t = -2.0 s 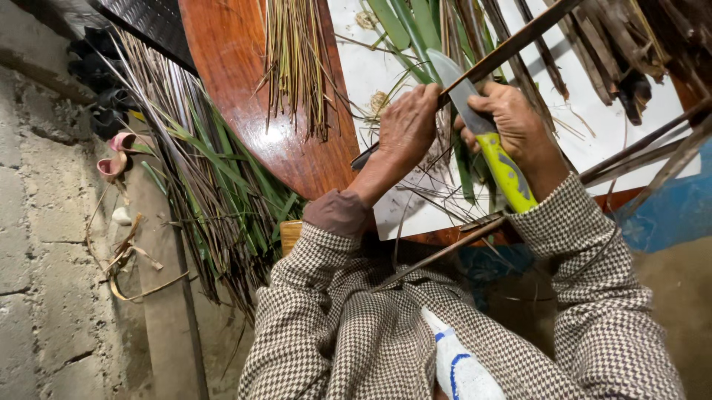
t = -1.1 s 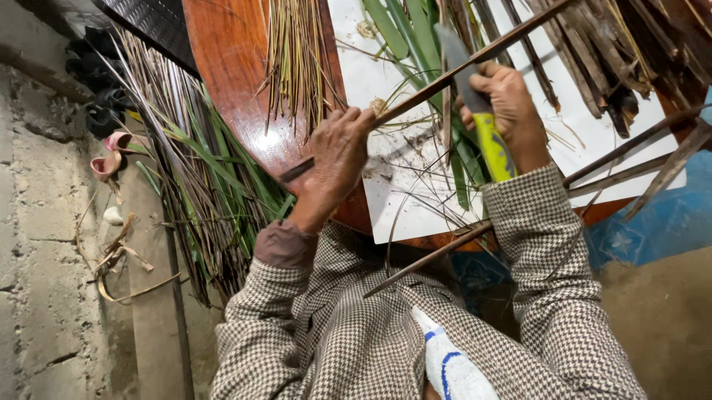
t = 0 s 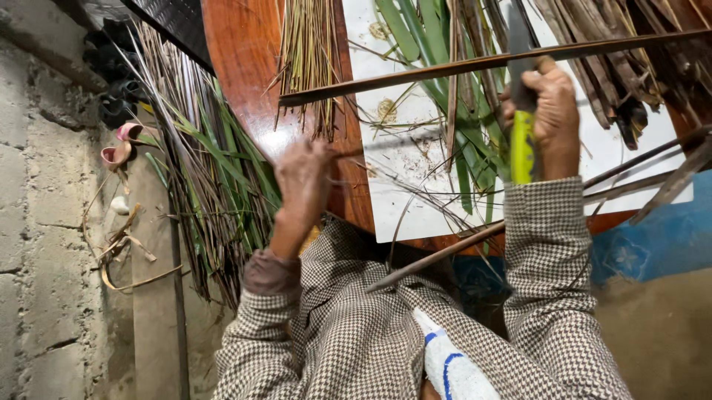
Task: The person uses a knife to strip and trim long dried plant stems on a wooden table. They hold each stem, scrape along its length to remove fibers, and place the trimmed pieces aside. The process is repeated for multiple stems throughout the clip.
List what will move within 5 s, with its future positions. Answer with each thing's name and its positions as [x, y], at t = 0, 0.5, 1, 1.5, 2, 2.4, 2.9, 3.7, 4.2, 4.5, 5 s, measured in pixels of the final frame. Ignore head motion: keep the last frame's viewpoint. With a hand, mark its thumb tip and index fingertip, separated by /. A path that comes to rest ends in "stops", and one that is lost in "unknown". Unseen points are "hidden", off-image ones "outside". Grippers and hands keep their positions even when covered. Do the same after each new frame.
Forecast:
knife with yellow-green handle: [522, 106] [456, 133] [455, 137] [460, 135] [488, 125] [473, 132] [480, 128] [470, 132] [459, 138] [480, 128] [479, 127]
long dried brown palm leaf: [495, 61] [450, 82] [440, 89] [426, 100] [396, 123] [396, 118] [376, 140] [380, 135] [351, 164] [345, 154] [356, 158]
left hand: [335, 160]/[325, 166] [436, 165]/[449, 159] [406, 100]/[408, 96] [410, 100]/[418, 100] [372, 134]/[371, 132] [395, 121]/[395, 117] [412, 117]/[414, 114] [424, 107]/[431, 104] [393, 134]/[404, 133] [393, 131]/[390, 130] [430, 112]/[439, 108]
right hand: [525, 76]/[530, 67] [450, 105]/[445, 92] [445, 108]/[438, 99] [448, 105]/[442, 101] [484, 91]/[471, 87] [468, 102]/[463, 89] [474, 99]/[468, 89] [465, 104]/[460, 90] [450, 109]/[444, 96] [474, 98]/[472, 86] [473, 100]/[469, 87]

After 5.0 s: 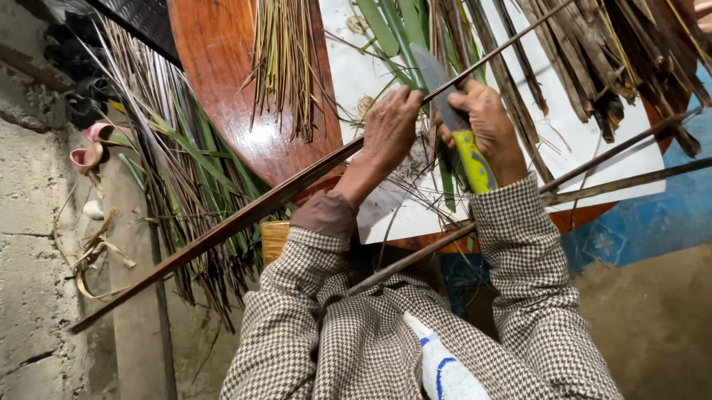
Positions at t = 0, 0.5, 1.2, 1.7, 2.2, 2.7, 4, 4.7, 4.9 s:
knife with yellow-green handle: [457, 124] [456, 123] [468, 119] [466, 120] [462, 121] [476, 116] [488, 112] [477, 118] [494, 109]
long dried brown palm leaf: [334, 159] [334, 154] [327, 159] [337, 170] [343, 161] [342, 163] [315, 138] [361, 132] [367, 128]
left hand: [408, 109]/[416, 105] [391, 120]/[402, 116] [363, 131]/[374, 133] [408, 112]/[417, 114] [404, 115]/[415, 121] [369, 136]/[387, 139] [329, 110]/[338, 125] [406, 101]/[404, 113] [396, 108]/[394, 120]
right hand: [449, 97]/[446, 84] [450, 95]/[448, 94] [464, 88]/[469, 92] [461, 90]/[454, 91] [455, 91]/[455, 92] [470, 87]/[462, 82] [489, 82]/[480, 66] [470, 82]/[461, 54] [488, 74]/[483, 67]

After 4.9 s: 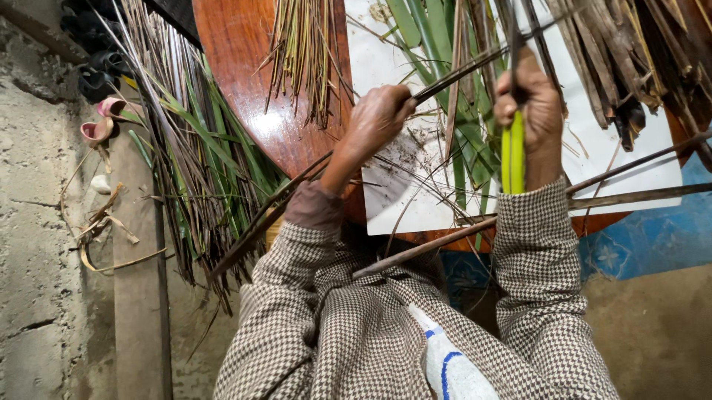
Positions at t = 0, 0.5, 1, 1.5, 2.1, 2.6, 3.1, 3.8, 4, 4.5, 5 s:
knife with yellow-green handle: [515, 106] [522, 101] [476, 120] [481, 115] [522, 101] [509, 103] [477, 118] [465, 137] [470, 134] [490, 101] [496, 100]
long dried brown palm leaf: [384, 117] [410, 119] [386, 127] [403, 121] [445, 93] [477, 80] [496, 52] [525, 31] [530, 31] stops
left hand: [414, 99]/[411, 111] [409, 116]/[402, 123] [435, 97]/[435, 98] [410, 120]/[409, 121] [362, 124]/[357, 124] [388, 119]/[381, 123] [380, 104]/[377, 112] [381, 81]/[384, 80] [386, 81]/[387, 81] [400, 100]/[407, 86] [385, 110]/[390, 112]
right hand: [512, 69]/[508, 61] [524, 65]/[520, 62] [474, 89]/[456, 80] [478, 84]/[468, 96] [523, 70]/[517, 69] [508, 76]/[509, 80] [473, 93]/[469, 92] [446, 132]/[465, 88] [450, 128]/[470, 83] [479, 89]/[496, 53] [473, 82]/[486, 73]

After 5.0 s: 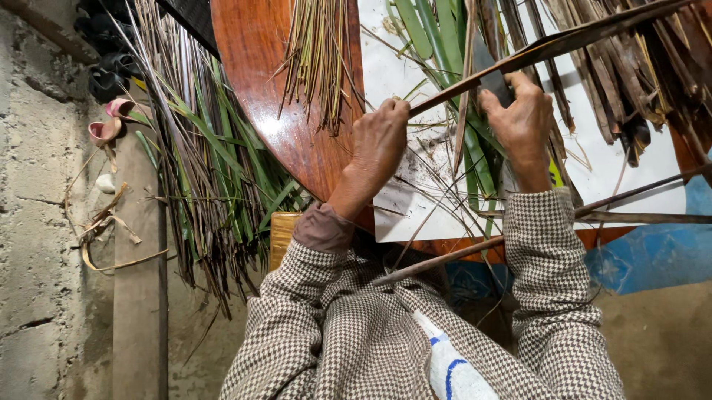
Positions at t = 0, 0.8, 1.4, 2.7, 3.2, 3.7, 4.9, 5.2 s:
knife with yellow-green handle: [506, 111] [503, 125] [500, 126] [475, 141] [464, 150] [468, 151] [476, 164] [493, 148]
long dried brown palm leaf: [545, 48] [546, 58] [550, 37] [543, 54] [539, 51] [543, 43] [564, 53] [560, 53]
thin palm leaf midrib: hidden hidden hidden hidden hidden [518, 75] [532, 64] [492, 60]
left hand: [396, 118]/[400, 120] [409, 119]/[401, 124] [431, 129]/[426, 132] [473, 95]/[480, 83] [471, 96]/[467, 83] [438, 74]/[451, 75] [466, 99]/[457, 100] [418, 111]/[419, 118]
right hand: [484, 93]/[496, 85] [470, 106]/[490, 97] [467, 102]/[483, 100] [417, 142]/[456, 109] [408, 145]/[450, 127] [420, 134]/[446, 126] [435, 153]/[442, 143] [467, 122]/[459, 115]

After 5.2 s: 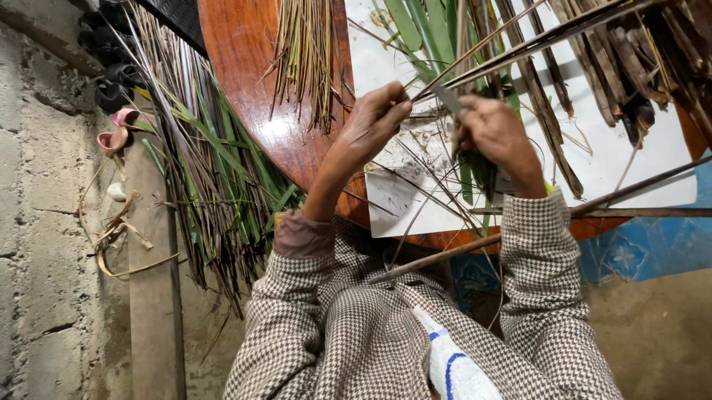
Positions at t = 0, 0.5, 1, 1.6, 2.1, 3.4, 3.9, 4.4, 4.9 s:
knife with yellow-green handle: [487, 138] [502, 108] [526, 105] [455, 134] [458, 129] [443, 145] [445, 139] [480, 120] [436, 151]
thin palm leaf midrib: [478, 47] [472, 55] [437, 53] [470, 55] [496, 49] [514, 58] [506, 50] [479, 80] [489, 51]
left hand: [406, 104]/[408, 111] [409, 125]/[402, 137] [405, 117]/[405, 130] [405, 133]/[407, 143] [422, 112]/[431, 102] [421, 102]/[422, 112] [434, 106]/[438, 107] [400, 131]/[399, 137] [419, 105]/[423, 106]
right hand: [459, 112]/[451, 106] [511, 69]/[504, 73] [561, 49]/[559, 23] [455, 114]/[445, 87] [453, 109]/[452, 73] [436, 128]/[426, 94] [438, 119]/[438, 96] [475, 96]/[474, 83] [430, 137]/[424, 107]

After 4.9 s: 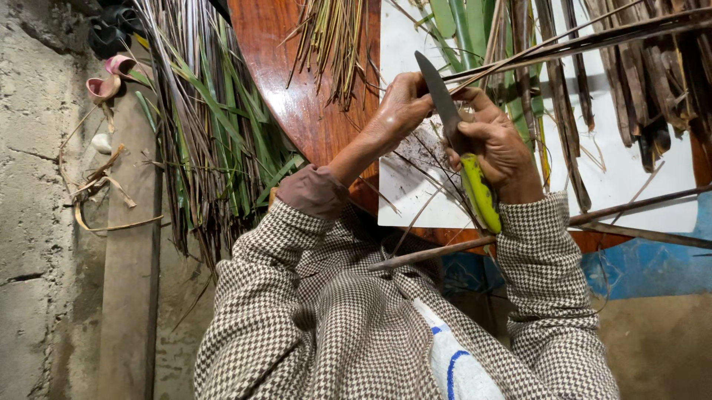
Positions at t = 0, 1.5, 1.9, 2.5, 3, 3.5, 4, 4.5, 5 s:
knife with yellow-green handle: [461, 144] [505, 124] [516, 122] [471, 149] [477, 141] [488, 134] [522, 117] [475, 140] [486, 133]
thin palm leaf midrib: [534, 48] [522, 63] [522, 66] [518, 71] [568, 55] [565, 51] [569, 58] [551, 49] [542, 54]
left hand: [450, 94]/[453, 95] [455, 125]/[451, 133] [448, 134]/[441, 141] [452, 105]/[449, 109] [456, 113]/[458, 112] [458, 119]/[462, 118] [450, 125]/[450, 123] [439, 110]/[440, 116] [440, 113]/[441, 109]
right hand: [458, 128]/[455, 97] [506, 100]/[509, 77] [516, 92]/[517, 63] [467, 131]/[464, 98] [471, 121]/[471, 95] [483, 115]/[483, 93] [528, 93]/[525, 83] [474, 113]/[473, 86] [489, 109]/[487, 80]

